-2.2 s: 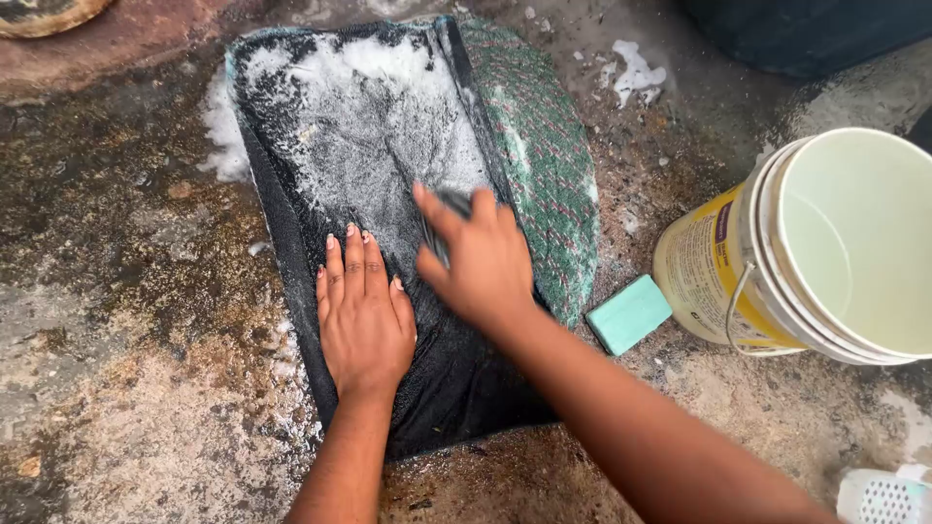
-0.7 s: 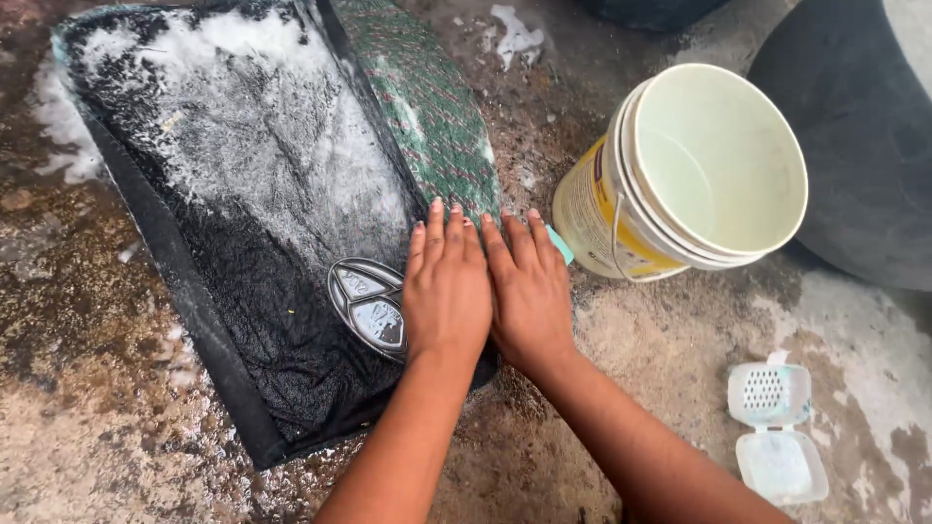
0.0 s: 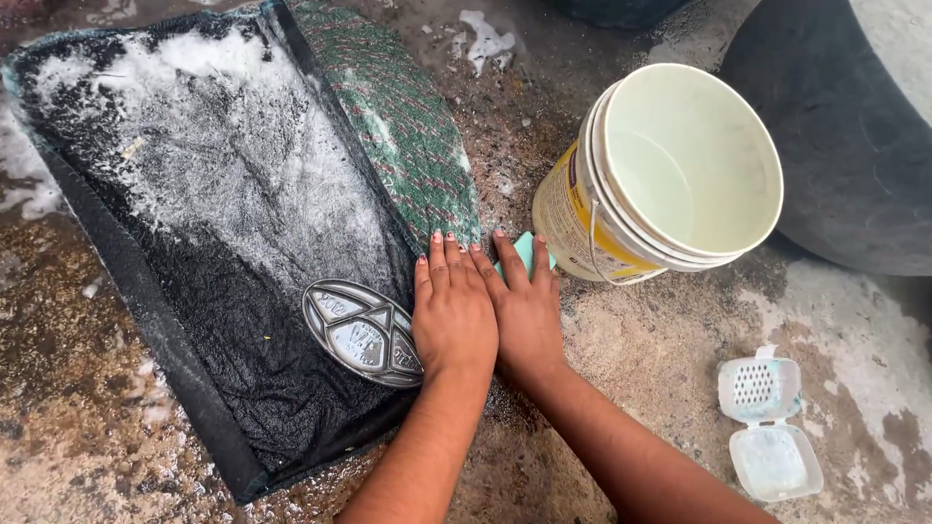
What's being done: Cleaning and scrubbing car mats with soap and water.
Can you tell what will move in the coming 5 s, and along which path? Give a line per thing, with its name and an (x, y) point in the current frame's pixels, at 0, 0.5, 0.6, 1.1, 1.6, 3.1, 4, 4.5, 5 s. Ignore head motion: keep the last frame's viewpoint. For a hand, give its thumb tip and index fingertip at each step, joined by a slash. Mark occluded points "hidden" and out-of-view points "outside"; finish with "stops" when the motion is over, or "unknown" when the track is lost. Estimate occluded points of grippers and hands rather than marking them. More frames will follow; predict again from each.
mint green soap bar: (523, 256) (538, 250) (543, 250) (538, 255) hidden (230, 148) (254, 229) (231, 180) (199, 125)
left hand: (475, 286)/(458, 245) (477, 284)/(466, 246) (477, 283)/(467, 244) (476, 277)/(467, 242) (445, 213)/(430, 175) (233, 228)/(192, 191) (318, 301)/(264, 267) (271, 247)/(213, 218) (234, 189)/(186, 150)
right hand: (478, 306)/(475, 250) (482, 291)/(487, 265) (479, 294)/(488, 265) (480, 295)/(487, 266) (453, 227)/(454, 192) (236, 235)/(212, 192) (311, 276)/(261, 237) (274, 219)/(238, 169) (255, 176)/(226, 127)

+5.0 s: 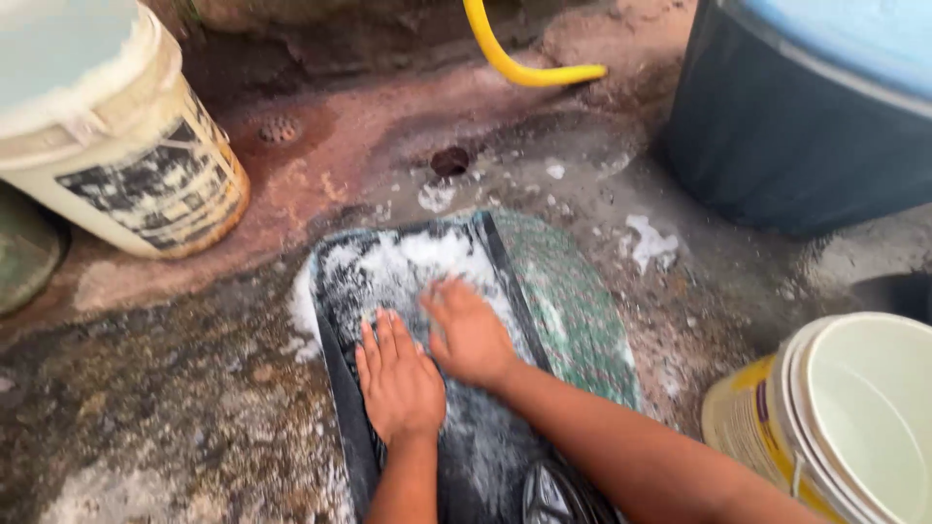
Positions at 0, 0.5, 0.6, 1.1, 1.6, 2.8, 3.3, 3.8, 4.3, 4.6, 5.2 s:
oval black scrub brush with green bristles: (558, 504) (558, 504) (558, 504) (558, 504) (558, 504) (558, 504) (558, 504) (558, 504) (558, 504) (586, 522) outside
mint green soap bar: (429, 329) (419, 314) (426, 331) (436, 346) (454, 363) (480, 393) (516, 480) (520, 504) outside outside outside
left hand: (417, 347)/(389, 314) (421, 349)/(393, 309) (424, 352)/(396, 313) (417, 350)/(394, 311) (419, 351)/(389, 313) (443, 444)/(415, 402) outside/(447, 500) outside (476, 494)/(451, 440) (557, 486)/(546, 437) (549, 500)/(522, 443)
right hand: (435, 338)/(420, 299) (424, 320)/(404, 279) (432, 337)/(406, 298) (448, 357)/(421, 314) (461, 374)/(443, 333) (456, 465)/(457, 417) outside outside outside/(490, 468) outside/(581, 456) outside/(535, 454)

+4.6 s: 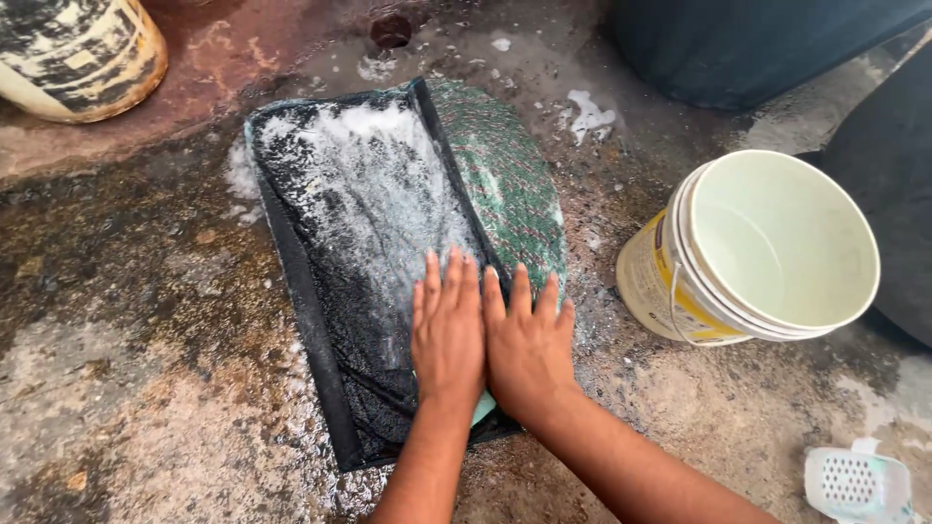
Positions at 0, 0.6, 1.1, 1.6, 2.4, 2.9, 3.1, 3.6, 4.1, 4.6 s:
oval black scrub brush with green bristles: (515, 337) (528, 329) (441, 250) (430, 259) (397, 222) (402, 235) (393, 216) (431, 256) (419, 177) (452, 161)
left hand: (474, 294)/(466, 259) (470, 312)/(448, 269) (399, 274)/(363, 229) (389, 278)/(360, 238) (385, 282)/(360, 250) (385, 276)/(353, 240) (379, 268)/(354, 229) stops
right hand: (499, 334)/(494, 266) (477, 328)/(455, 269) (382, 280)/(343, 240) (384, 288)/(361, 230) (350, 226)/(330, 172) (359, 250)/(350, 193) (355, 225)/(349, 172) (392, 267)/(381, 211) (384, 186)/(387, 133) (407, 154)/(423, 111)

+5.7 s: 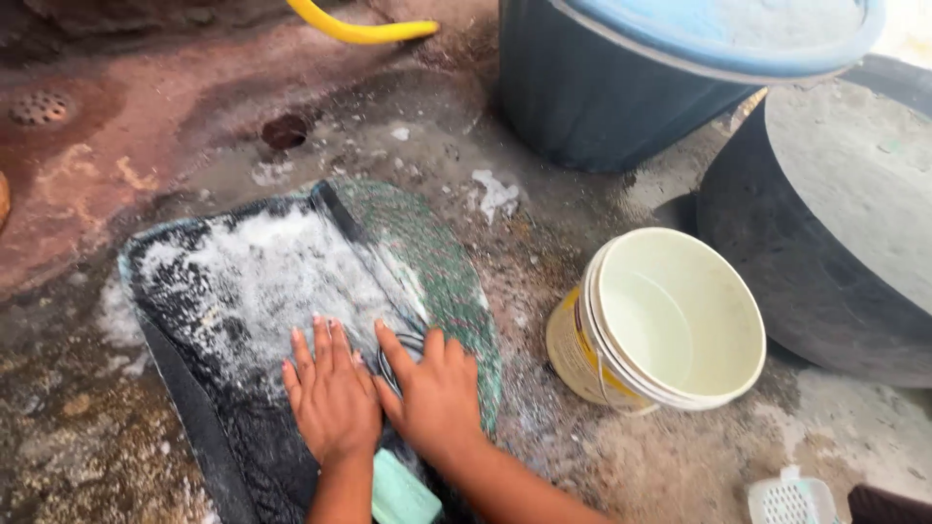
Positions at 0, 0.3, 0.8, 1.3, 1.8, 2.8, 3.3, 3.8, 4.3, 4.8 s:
oval black scrub brush with green bristles: (415, 358) (387, 289) (407, 337) (388, 316) (376, 271) (395, 341) (375, 285) (383, 307) (409, 361) (379, 321)
right hand: (376, 381)/(380, 325) (349, 294)/(355, 246) (372, 353)/(374, 297) (350, 328)/(348, 274) (336, 276)/(342, 228) (354, 359)/(357, 303) (333, 288)/(338, 240) (347, 318)/(351, 267) (370, 379)/(375, 321) (342, 333)/(342, 281)

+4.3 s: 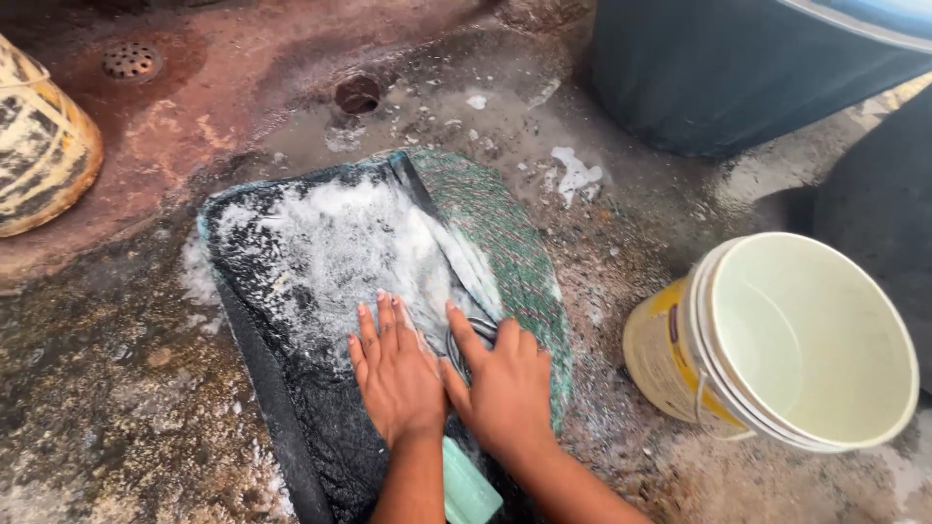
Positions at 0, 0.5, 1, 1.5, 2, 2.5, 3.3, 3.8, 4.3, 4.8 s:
oval black scrub brush with green bristles: (485, 354) (454, 307) (445, 270) (463, 314) (429, 309) (402, 284) (343, 314) (330, 364) (297, 326) (275, 245)
left hand: (419, 338)/(392, 299) (417, 336)/(392, 298) (415, 344)/(388, 298) (417, 335)/(390, 296) (429, 344)/(390, 304) (356, 368)/(314, 340) (363, 409)/(320, 366) (361, 407)/(293, 377) (360, 394)/(312, 382) (353, 389)/(302, 363)
right hand: (443, 368)/(451, 307) (415, 316)/(419, 261) (401, 266)/(412, 220) (420, 320)/(431, 264) (385, 313)/(385, 259) (352, 290)/(355, 237) (289, 325)/(279, 273) (286, 396)/(253, 338) (256, 366)/(215, 313) (221, 263)/(218, 211)

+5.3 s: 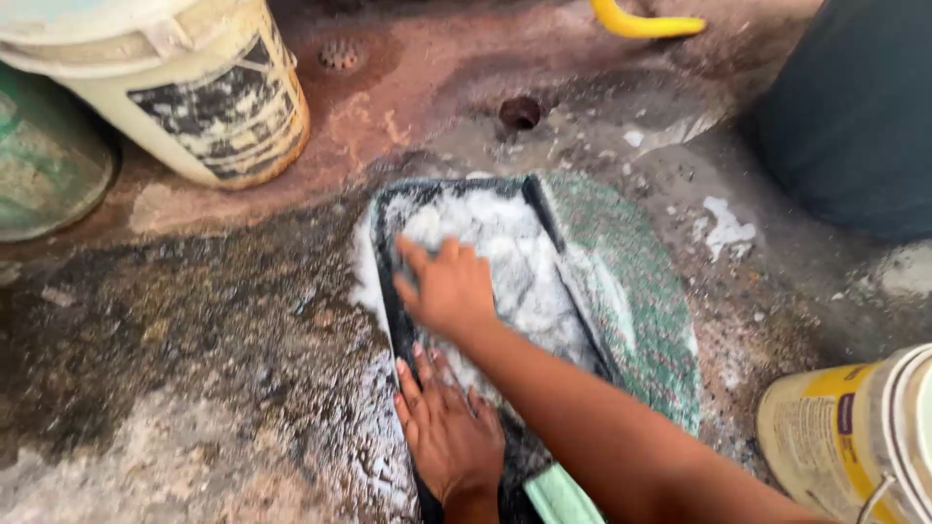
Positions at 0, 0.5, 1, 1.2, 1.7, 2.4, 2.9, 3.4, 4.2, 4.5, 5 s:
oval black scrub brush with green bristles: (437, 279) (469, 331) (453, 266) (484, 357) (465, 297) (499, 303) (544, 356) (581, 443) (591, 429) (554, 300) (600, 374)
right hand: (400, 285)/(400, 238) (426, 354)/(409, 298) (417, 270)/(418, 223) (439, 368)/(436, 305) (426, 303)/(430, 249) (459, 301)/(469, 250) (503, 351)/(514, 298) (532, 448)/(529, 378) (544, 435)/(549, 367) (511, 293)/(530, 244) (558, 366)/(577, 313)

